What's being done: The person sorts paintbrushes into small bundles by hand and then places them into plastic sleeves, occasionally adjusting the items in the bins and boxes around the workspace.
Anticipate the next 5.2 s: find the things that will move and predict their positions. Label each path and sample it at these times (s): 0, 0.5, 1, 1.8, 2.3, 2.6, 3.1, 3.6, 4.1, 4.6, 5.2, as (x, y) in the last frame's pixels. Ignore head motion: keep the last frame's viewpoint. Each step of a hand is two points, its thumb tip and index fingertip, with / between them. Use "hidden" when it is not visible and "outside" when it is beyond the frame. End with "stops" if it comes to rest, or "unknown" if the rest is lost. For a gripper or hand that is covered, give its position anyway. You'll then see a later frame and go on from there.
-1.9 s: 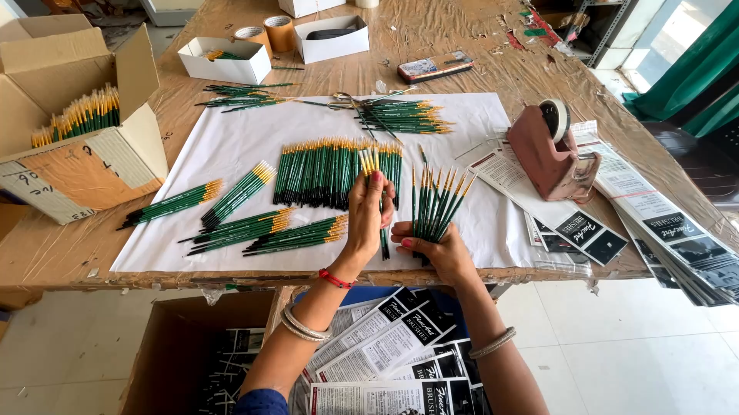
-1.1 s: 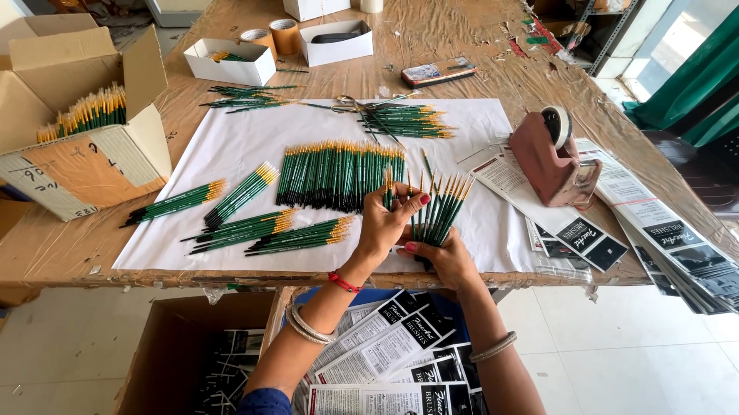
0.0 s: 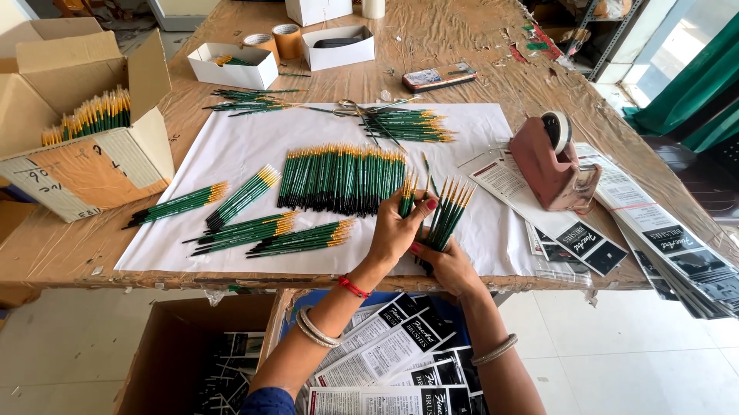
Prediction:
bundle of green paintbrushes: (427, 218) (404, 213) (370, 213) (377, 225) (371, 213) (380, 217) (392, 235) stops
bundle of green paintbrushes: hidden hidden hidden hidden (426, 177) (483, 142) (445, 222) (444, 225) (449, 222) (446, 217) (452, 221)
left hand: (436, 203)/(434, 201) (415, 193)/(415, 213) (386, 197)/(392, 211) (431, 249)/(396, 230) (414, 238)/(392, 229) (411, 234)/(390, 227) (456, 221)/(463, 217) (461, 254)/(460, 240) (452, 232)/(447, 212) (429, 212)/(426, 208) (431, 191)/(427, 183)
right hand: (415, 246)/(408, 238) (415, 247)/(404, 231) (426, 232)/(413, 217) (406, 173)/(423, 174) (420, 168)/(433, 171) (465, 150)/(476, 147) (433, 248)/(424, 251) (429, 259)/(427, 245) (427, 254)/(422, 243) stops

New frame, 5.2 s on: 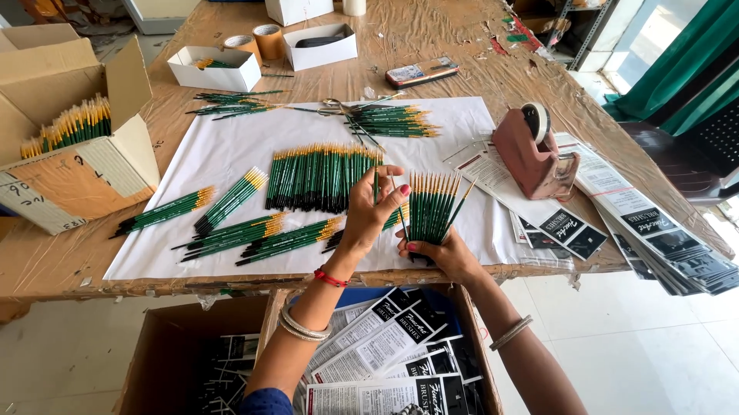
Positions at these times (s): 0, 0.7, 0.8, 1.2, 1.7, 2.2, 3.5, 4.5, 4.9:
bundle of green paintbrushes: (431, 214) (430, 216) (430, 217) (428, 217) (426, 215) (426, 215) (415, 248) (411, 241) (435, 207)
few green paintbrushes: (376, 182) (391, 181) (387, 159) (344, 179) (393, 209) (324, 167) (376, 96) hidden hidden
left hand: (407, 188)/(403, 180) (421, 197)/(414, 194) (417, 181)/(411, 179) (339, 163)/(347, 170) (422, 214)/(421, 213) (328, 156)/(338, 164) (373, 100)/(384, 95) (383, 120)/(384, 121) (393, 122)/(409, 143)
right hand: (408, 245)/(401, 234) (407, 247)/(400, 238) (407, 248)/(400, 238) (407, 246)/(401, 238) (407, 245)/(402, 238) (408, 245)/(400, 236) (405, 258)/(402, 262) (403, 256)/(398, 257) (419, 228)/(408, 231)

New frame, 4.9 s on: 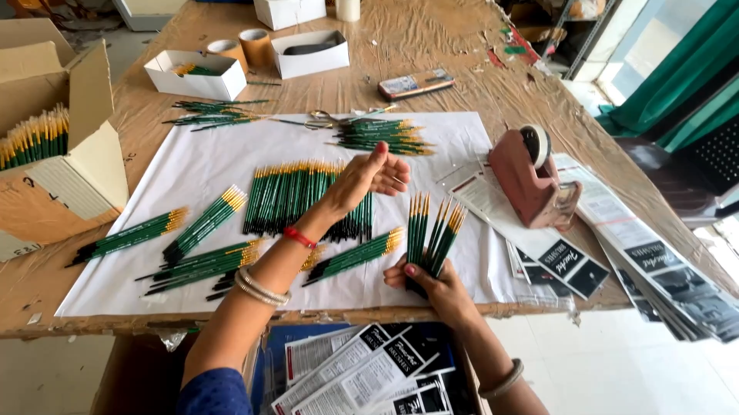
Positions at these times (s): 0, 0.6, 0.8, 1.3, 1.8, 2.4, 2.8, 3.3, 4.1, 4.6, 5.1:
bundle of green paintbrushes: (430, 242) (421, 246) (420, 244) (422, 248) (422, 251) (428, 246) (431, 244) (426, 244) (421, 244) (390, 251) (429, 261)
left hand: (387, 150)/(403, 172) (436, 271)/(443, 260) (434, 269)/(446, 258) (436, 281)/(451, 266) (431, 277)/(447, 256) (412, 229)/(408, 222) (424, 226)/(419, 227) (434, 228)/(424, 225) (446, 238)/(443, 236) (408, 247)/(395, 270) (460, 279)/(427, 256)
right hand: (411, 264)/(400, 267) (407, 275)/(406, 261) (407, 273)/(404, 269) (407, 282)/(404, 277) (406, 281)/(400, 274) (407, 274)/(396, 261) (411, 272)/(401, 254) (411, 271)/(405, 261) (416, 274)/(405, 264) (463, 239)/(448, 234) (447, 200)/(442, 198)

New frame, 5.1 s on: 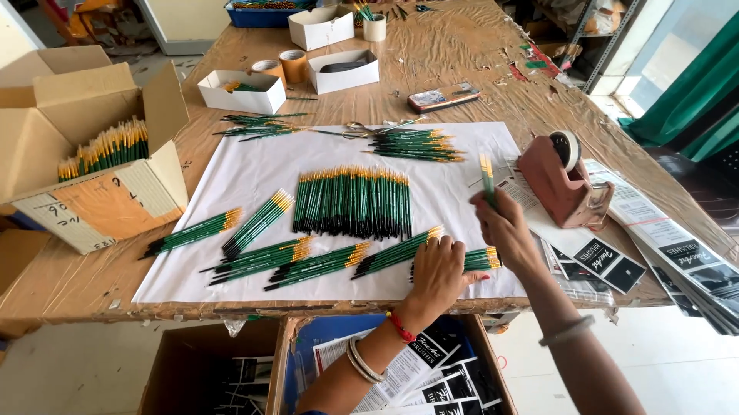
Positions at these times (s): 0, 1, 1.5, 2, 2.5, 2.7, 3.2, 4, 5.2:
bundle of green paintbrushes: (460, 262) (444, 260) (455, 257) (453, 251) stops
bundle of green paintbrushes: hidden (418, 190) (556, 233) (488, 255) (468, 252) (455, 267) (416, 333) (421, 329) (480, 304)
left hand: (489, 280)/(457, 257) (468, 271)/(450, 262) (467, 256)/(456, 245) (448, 230)/(473, 226) (488, 279)/(487, 266) (483, 294)/(484, 264) (440, 237)/(442, 242) (437, 266)/(432, 259) (373, 240)/(370, 234)
right hand: (478, 204)/(473, 203) (406, 185)/(420, 192) (542, 228)/(527, 235) (463, 274)/(455, 279) (451, 283)/(446, 268) (449, 291)/(440, 275) (433, 321)/(425, 295) (434, 323)/(423, 295) (460, 297)/(449, 272)

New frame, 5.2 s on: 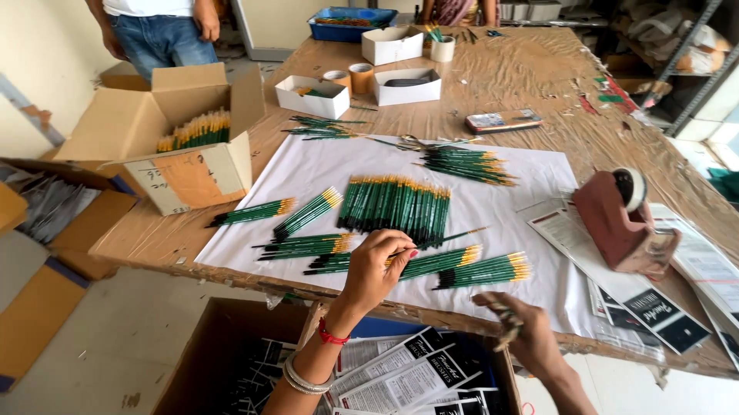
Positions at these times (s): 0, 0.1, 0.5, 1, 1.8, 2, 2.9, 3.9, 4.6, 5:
bundle of green paintbrushes: (508, 329) (538, 296) (545, 280) (535, 275) (494, 265) (528, 274) (481, 267) (495, 268) stops
single green paintbrush: (445, 239) (424, 219) (354, 153) hidden hidden hidden hidden hidden hidden hidden
left hand: (412, 249)/(410, 244) (404, 255)/(400, 251) (345, 156)/(344, 148) (493, 272)/(502, 258) (479, 250)/(477, 245) (468, 231)/(472, 228) (503, 275)/(507, 268) (485, 255)/(479, 248) (485, 244)/(490, 246) (499, 250)/(494, 248)
right hand: (489, 318)/(482, 292) (512, 298)/(502, 292) (522, 296)/(511, 292) (499, 300)/(489, 296) (472, 291)/(464, 280) (495, 285)/(489, 271) (464, 301)/(458, 291) (471, 296)/(462, 285) (472, 300)/(463, 284) (475, 296)/(471, 286)

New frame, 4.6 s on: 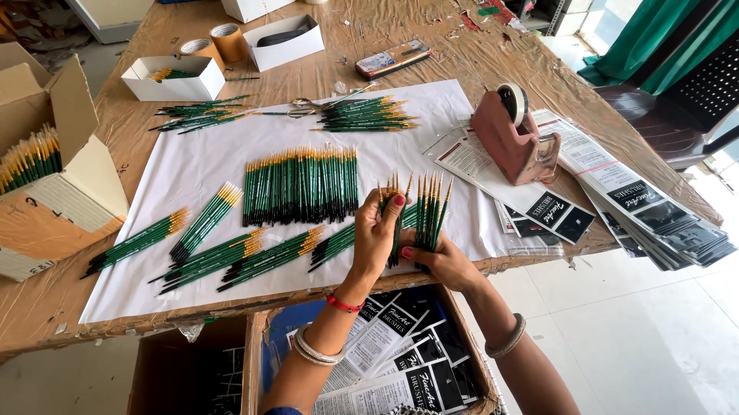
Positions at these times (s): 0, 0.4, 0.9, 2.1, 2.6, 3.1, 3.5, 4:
bundle of green paintbrushes: (418, 219) (422, 217) (411, 219) (380, 137) (370, 202) (381, 212) (387, 215) (358, 223)
left hand: (400, 198)/(406, 197) (412, 200)/(409, 198) (421, 212)/(419, 213) (383, 119)/(389, 113) (386, 171)/(404, 182) (409, 199)/(408, 199) (418, 201)/(414, 201) (378, 207)/(387, 220)
right hand: (405, 253)/(393, 241) (409, 247)/(403, 238) (401, 253)/(391, 247) (434, 246)/(426, 226) (415, 239)/(405, 236) (408, 244)/(398, 236) (404, 252)/(394, 245) (411, 239)/(398, 230)

